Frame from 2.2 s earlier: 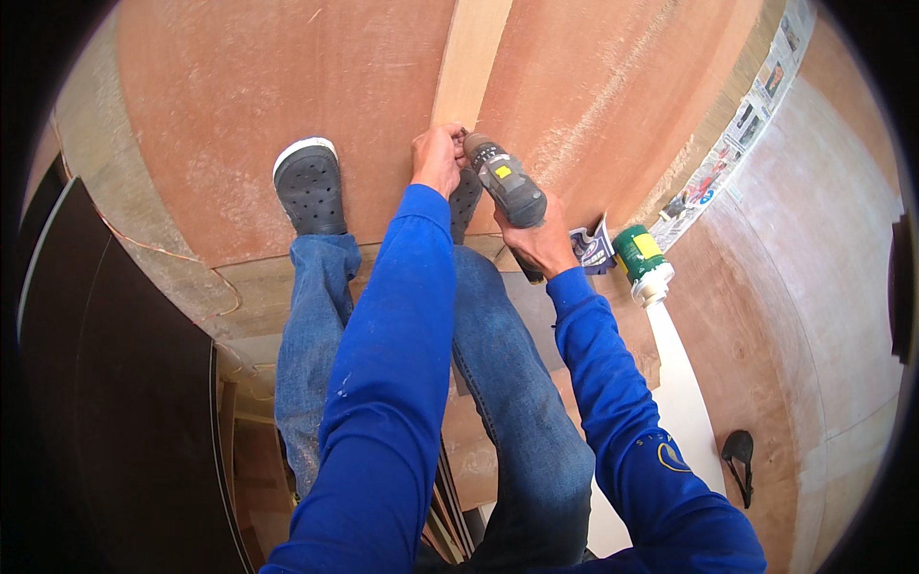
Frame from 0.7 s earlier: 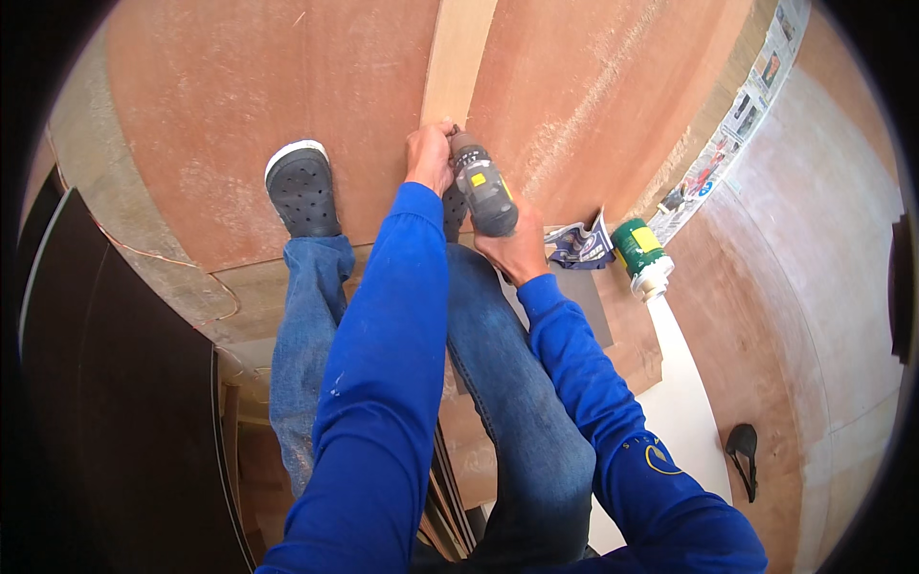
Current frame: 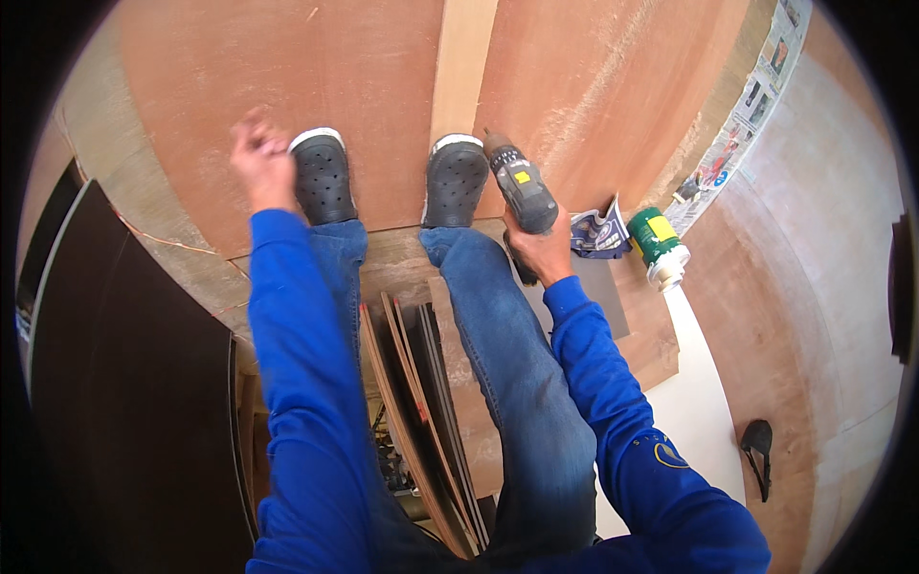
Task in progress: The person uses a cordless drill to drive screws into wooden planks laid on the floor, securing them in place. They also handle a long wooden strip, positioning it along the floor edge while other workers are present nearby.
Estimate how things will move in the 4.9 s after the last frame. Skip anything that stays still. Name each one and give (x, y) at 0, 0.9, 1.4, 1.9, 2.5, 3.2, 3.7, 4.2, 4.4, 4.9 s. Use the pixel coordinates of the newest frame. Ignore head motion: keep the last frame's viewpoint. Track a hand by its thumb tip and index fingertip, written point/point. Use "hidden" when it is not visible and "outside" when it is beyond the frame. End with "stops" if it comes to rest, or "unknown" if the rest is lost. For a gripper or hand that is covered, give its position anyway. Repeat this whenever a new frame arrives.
grey and yellow cordless drill: (524, 188) (489, 215) (489, 216) (489, 214) (491, 184) stops
small dark screw: hidden (440, 147) (439, 147) (447, 146) (458, 127) stops
left hand: (239, 120)/(256, 113) (432, 137)/(437, 135) (429, 129)/(441, 133) (438, 128)/(447, 133) (449, 120)/(465, 124) stops
right hand: (507, 209)/(515, 202) (482, 245)/(493, 204) (481, 248)/(494, 205) (484, 245)/(493, 204) (488, 213)/(500, 190) (486, 210)/(495, 187) (486, 220)/(499, 195) (487, 213)/(497, 181) stops

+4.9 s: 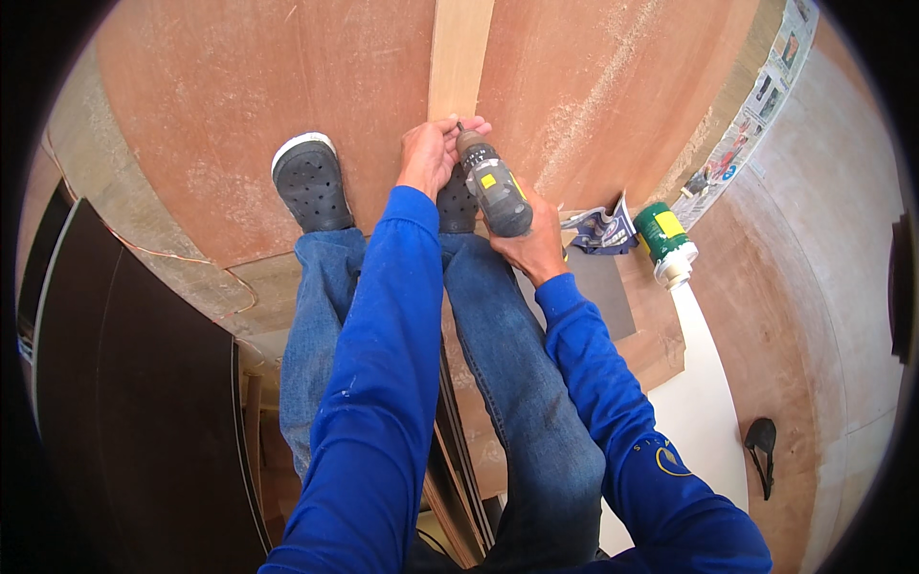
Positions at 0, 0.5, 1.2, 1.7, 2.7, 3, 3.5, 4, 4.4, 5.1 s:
long pale wooden strip: (461, 43) (461, 43) (461, 43) (462, 21) (457, 54) (457, 56) (457, 52) stops
left hand: (451, 119)/(462, 121) (451, 117)/(463, 120) (396, 161)/(408, 160) (446, 163)/(425, 153) (435, 155)/(421, 146) (438, 157)/(423, 147) (437, 156)/(423, 148) (436, 157)/(425, 149) (437, 158)/(427, 151) (435, 156)/(415, 167)
right hand: (489, 221)/(499, 184) (487, 219)/(497, 182) (494, 215)/(502, 174) (504, 207)/(510, 167) (507, 214)/(511, 185) stops

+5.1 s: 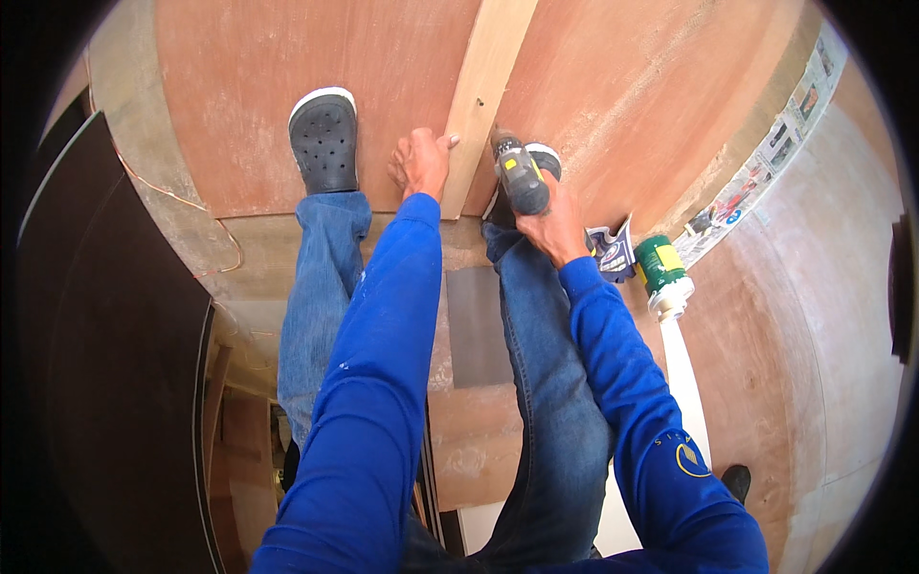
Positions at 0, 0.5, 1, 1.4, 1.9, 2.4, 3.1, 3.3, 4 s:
grey and yellow cordless drill: (520, 177) (518, 175) (471, 167) (470, 166) (469, 169) (526, 173) (517, 173) (527, 181) (517, 172)
left hand: (452, 142)/(430, 150) (457, 138)/(444, 133) (438, 145)/(437, 146) (436, 144)/(437, 146) (434, 146)/(437, 147) (453, 139)/(441, 136) stops
right hand: (518, 204)/(529, 183) (513, 206)/(525, 181) (482, 201)/(489, 169) (485, 204)/(495, 173) (483, 203)/(492, 173) (521, 202)/(531, 181) (516, 201)/(526, 181) (521, 209)/(530, 183) (514, 200)/(521, 166)

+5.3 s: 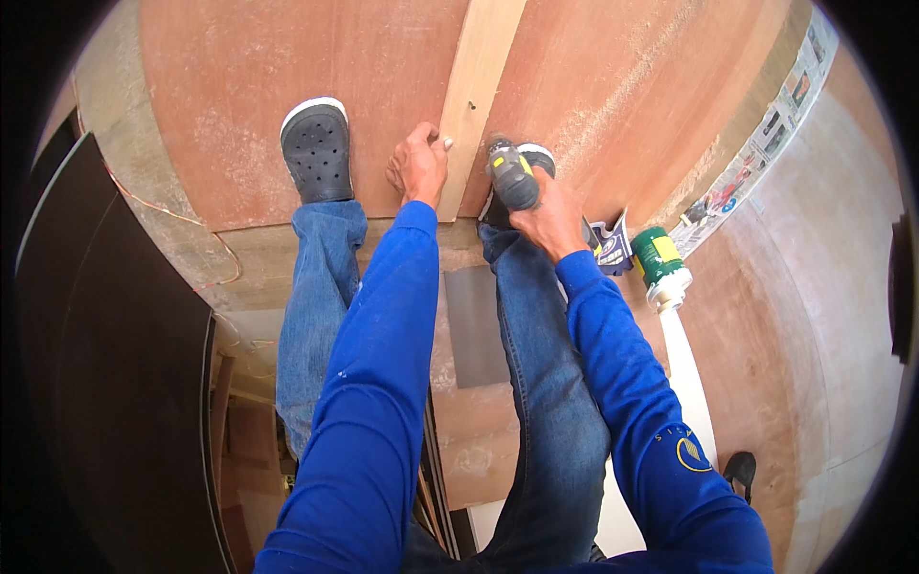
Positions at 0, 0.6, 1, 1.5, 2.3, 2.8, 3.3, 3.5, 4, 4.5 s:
grey and yellow cordless drill: (511, 175) (506, 173) (504, 175) (516, 178) (501, 167) (498, 167) (497, 163) (496, 159) (512, 203) (682, 307)
left hand: (448, 143)/(434, 136) (446, 141)/(434, 135) (446, 142)/(434, 135) (445, 143)/(433, 145) (444, 142)/(431, 146) (445, 142)/(432, 147) (447, 144)/(433, 146) (447, 144)/(433, 145) (400, 149)/(382, 154) (224, 316)/(229, 292)
right hand: (516, 205)/(527, 183) (513, 203)/(524, 183) (511, 204)/(522, 185) (513, 211)/(526, 182) (506, 205)/(519, 169) (509, 199)/(520, 168) (509, 199)/(522, 163) (513, 192)/(522, 158) (535, 246)/(541, 203) (680, 335)/(690, 310)

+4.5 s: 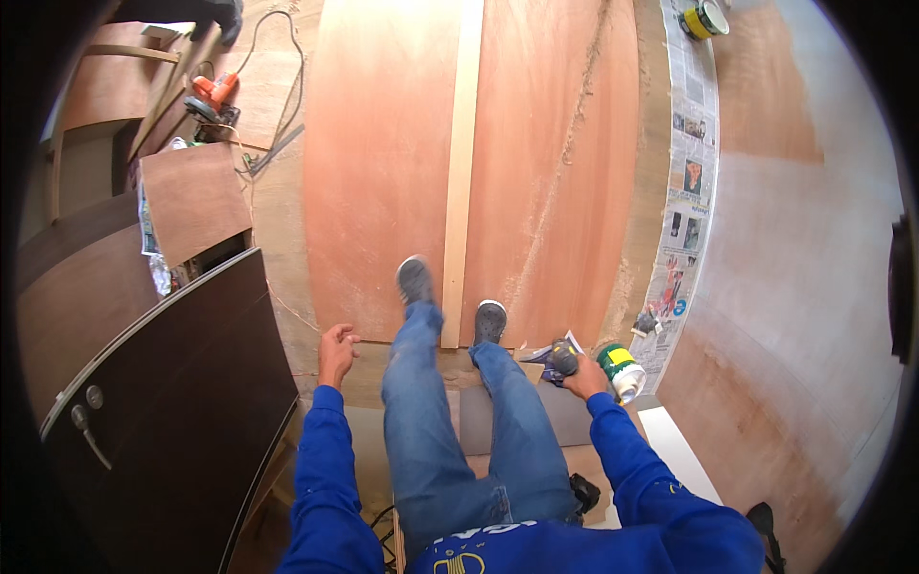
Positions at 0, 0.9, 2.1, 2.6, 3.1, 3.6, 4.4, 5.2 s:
grey and yellow cordless drill: (564, 360) (673, 171) outside outside outside outside outside outside
left hand: (350, 336)/(353, 330) (372, 108)/(372, 108) outside outside outside outside outside outside
right hand: (567, 376)/(575, 363) (667, 185)/(669, 189) outside outside outside outside outside outside

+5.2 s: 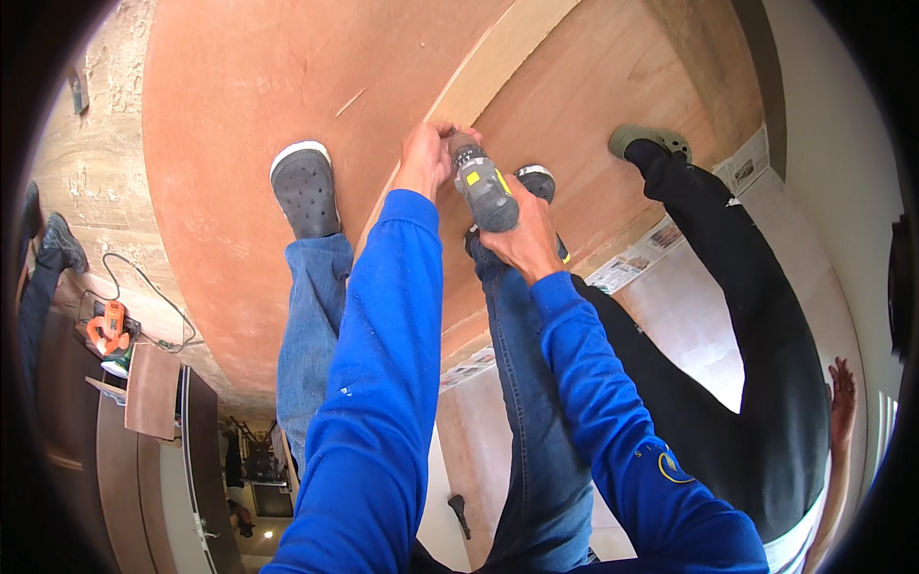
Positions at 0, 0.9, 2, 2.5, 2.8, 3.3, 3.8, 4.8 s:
grey and yellow cordless drill: (484, 188) (484, 189) (480, 183) (480, 177) (477, 173) (479, 177) (540, 291) (559, 456)
left hand: (447, 124)/(456, 127) (449, 124)/(458, 126) (425, 169)/(400, 148) (441, 163)/(409, 143) (437, 162)/(408, 138) (396, 172)/(382, 150) (253, 319)/(242, 311) (274, 501)/(273, 492)
right hand: (483, 221)/(500, 197) (484, 224)/(498, 197) (485, 218)/(497, 189) (492, 214)/(496, 181) (492, 207)/(494, 176) (506, 205)/(506, 171) (543, 330)/(561, 296) (532, 487)/(564, 447)

